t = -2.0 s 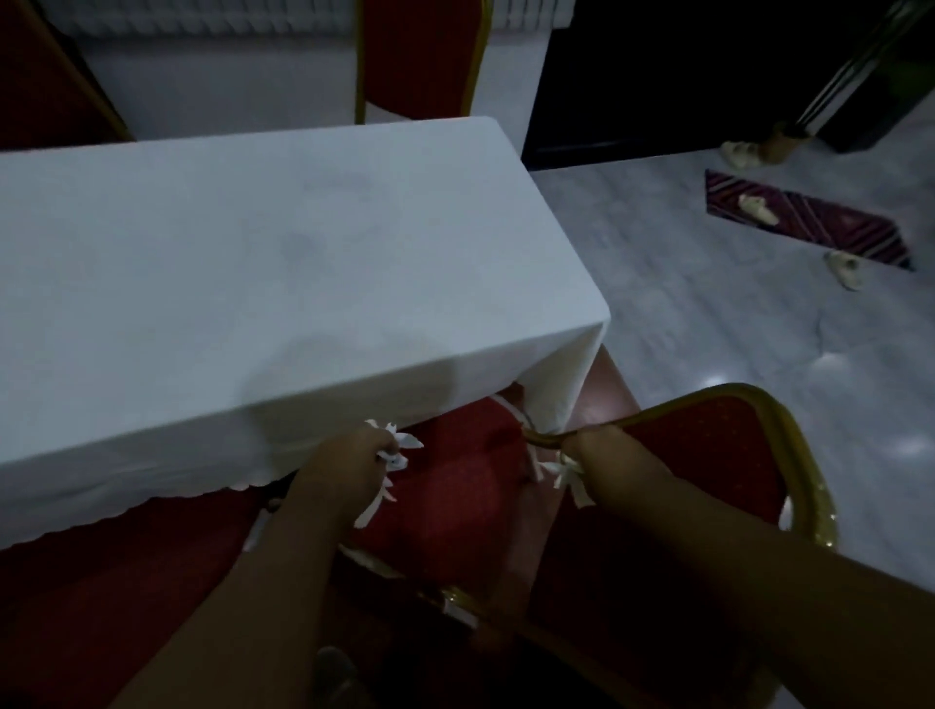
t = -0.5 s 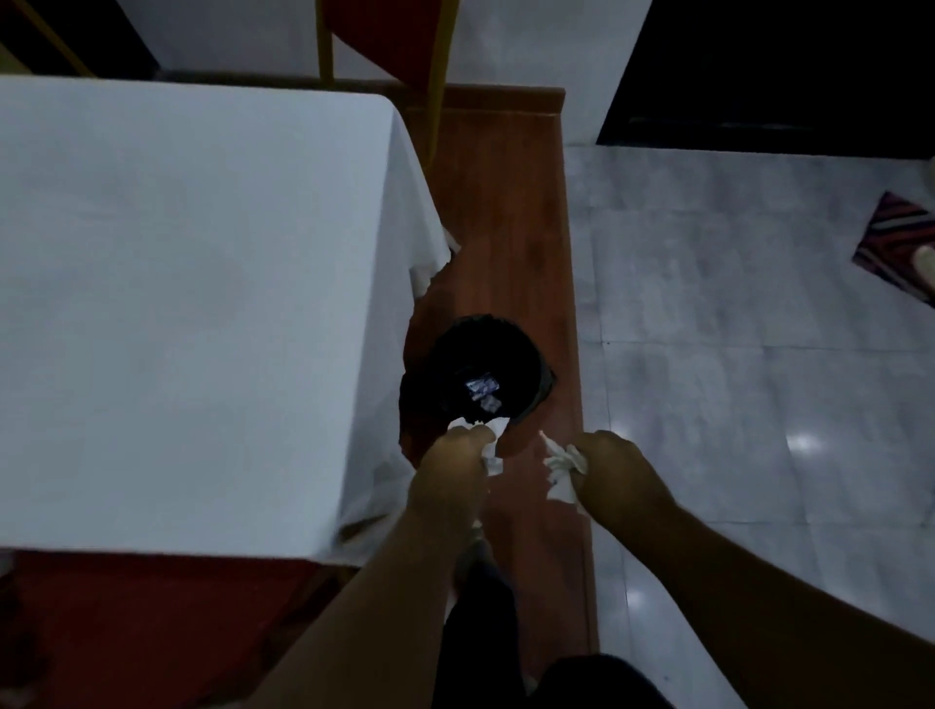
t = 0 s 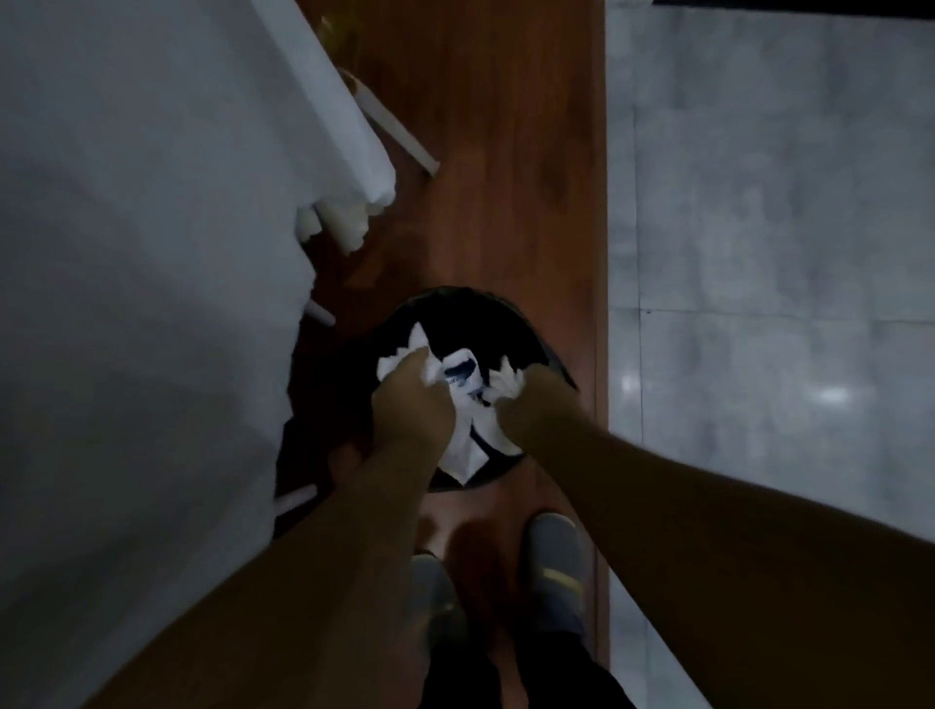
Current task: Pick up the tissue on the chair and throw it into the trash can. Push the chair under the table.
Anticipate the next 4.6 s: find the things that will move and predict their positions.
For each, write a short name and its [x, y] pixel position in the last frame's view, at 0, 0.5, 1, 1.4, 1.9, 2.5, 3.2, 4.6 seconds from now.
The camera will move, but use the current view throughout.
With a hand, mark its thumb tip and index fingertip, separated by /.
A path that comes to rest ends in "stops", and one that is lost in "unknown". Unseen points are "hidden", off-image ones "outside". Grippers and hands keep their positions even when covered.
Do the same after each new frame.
crumpled white tissue: [432, 392] [415, 435] hidden hidden hidden hidden hidden hidden
crumpled white tissue: [501, 398] [464, 424] hidden hidden hidden hidden hidden hidden
left hand: [436, 377]/[426, 355] [410, 514]/[409, 495] unknown
right hand: [497, 398]/[518, 388] [521, 490]/[529, 471] unknown

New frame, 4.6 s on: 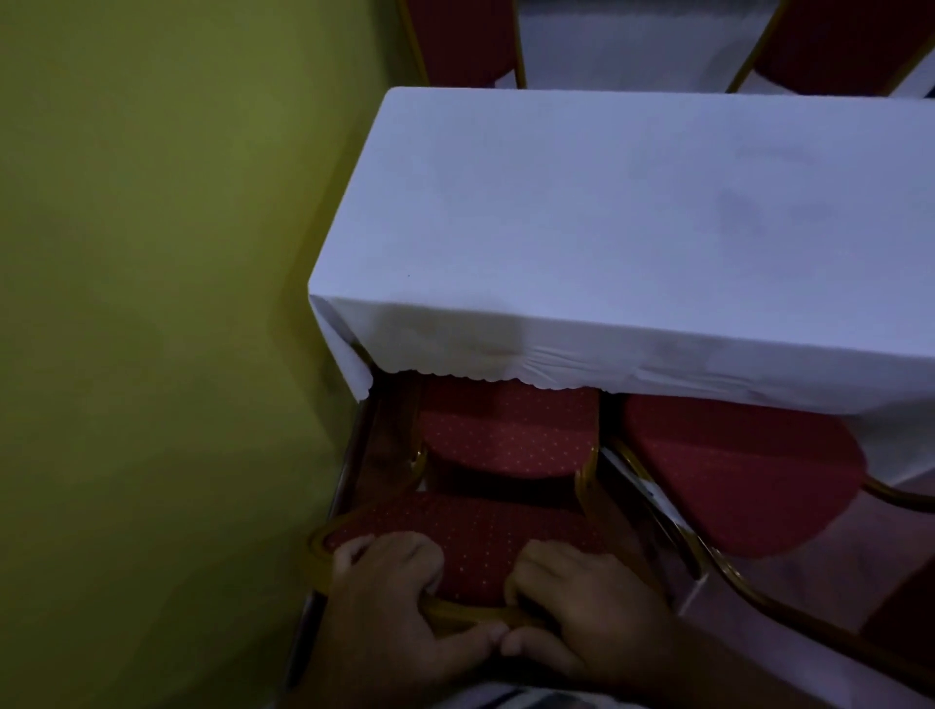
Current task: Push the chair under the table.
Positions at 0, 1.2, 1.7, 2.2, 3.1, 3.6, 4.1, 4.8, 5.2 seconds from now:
red chair with gold frame: [489, 534] [464, 503] stops
red chair with gold frame: [760, 490] [760, 490] outside outside outside [915, 581] [889, 577] [856, 431] [856, 431]
left hand: [500, 627]/[429, 605] outside outside outside outside outside outside outside outside
right hand: [493, 628]/[517, 608] outside outside outside outside outside outside outside outside

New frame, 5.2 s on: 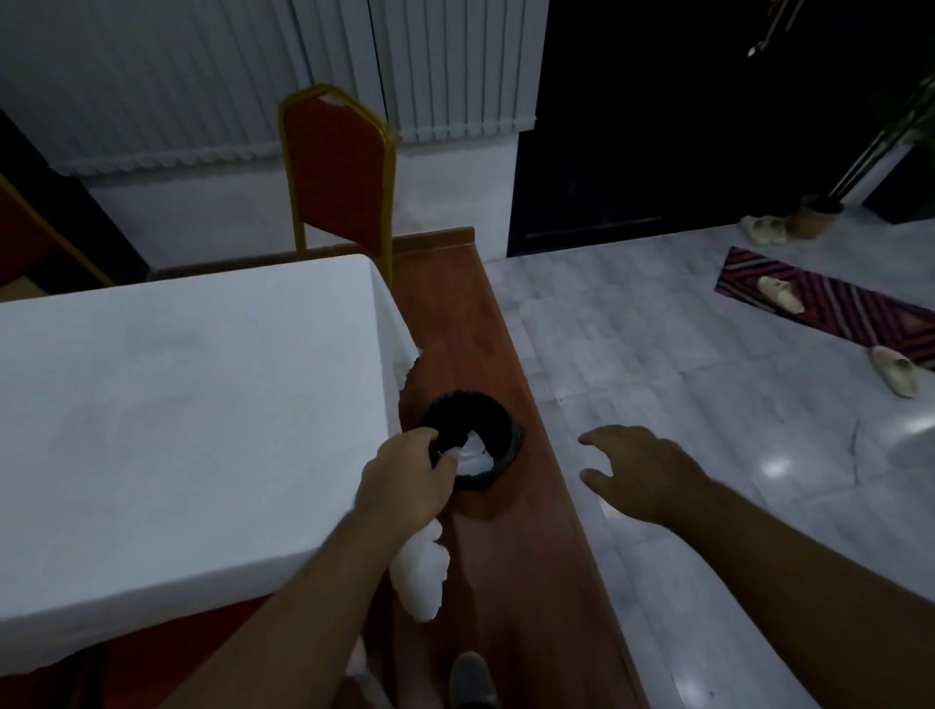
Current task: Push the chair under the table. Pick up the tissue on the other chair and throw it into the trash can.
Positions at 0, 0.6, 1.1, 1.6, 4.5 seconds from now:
crumpled white tissue: hidden [279, 290] [279, 290] [279, 290] [419, 303]
crumpled white tissue: hidden [153, 305] [153, 305] [153, 305] [424, 277]
left hand: [456, 450]/[438, 438] [445, 277]/[420, 279] [367, 240]/[340, 247] [340, 224]/[315, 242] [425, 259]/[431, 267]
right hand: [579, 469]/[581, 440] [576, 250]/[569, 235] [441, 183]/[429, 176] [359, 180]/[343, 183] [412, 263]/[410, 261]

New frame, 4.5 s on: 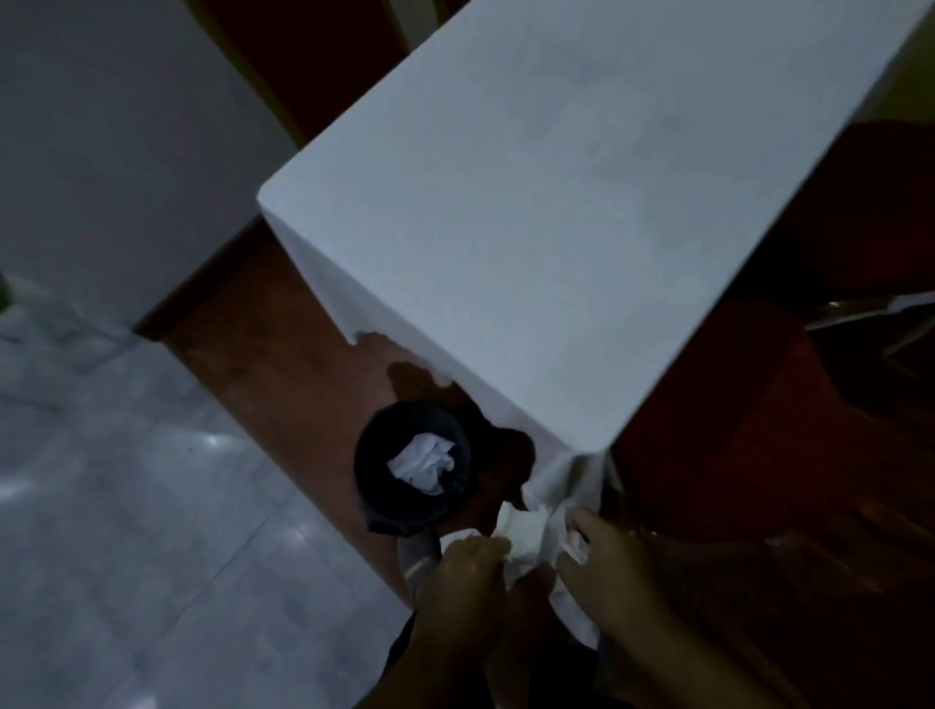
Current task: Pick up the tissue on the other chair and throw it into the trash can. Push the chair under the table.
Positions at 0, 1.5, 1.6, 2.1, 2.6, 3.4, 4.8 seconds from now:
red chair with gold frame: [738, 431] [738, 431] [738, 431] outside outside outside outside
left hand: [539, 586]/[519, 579] [615, 592]/[600, 560] [747, 646]/[723, 622] outside outside outside outside
right hand: [553, 553]/[555, 550] [690, 623]/[680, 595] [839, 670]/[818, 611] outside outside outside outside

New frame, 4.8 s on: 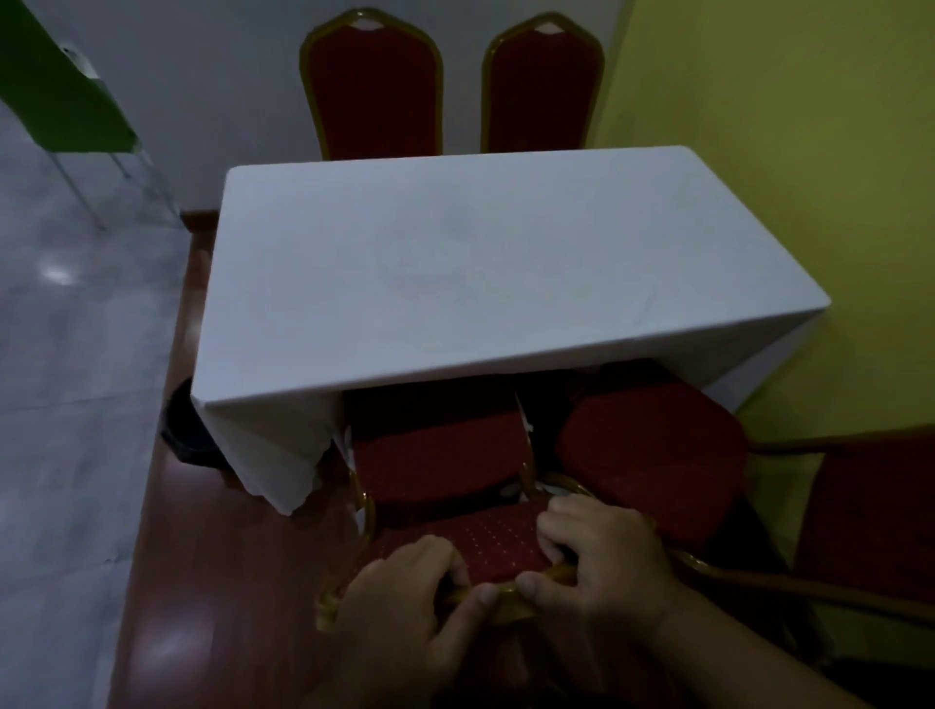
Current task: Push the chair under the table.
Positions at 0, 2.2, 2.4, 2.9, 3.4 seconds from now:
red chair with gold frame: [716, 482] [893, 525] [919, 504] [924, 430] [906, 435]
left hand: [496, 587]/[460, 594] outside outside/[903, 544] [909, 458]/[880, 458] [907, 465]/[868, 466]
right hand: [513, 570]/[568, 559] outside outside outside [923, 454]/outside

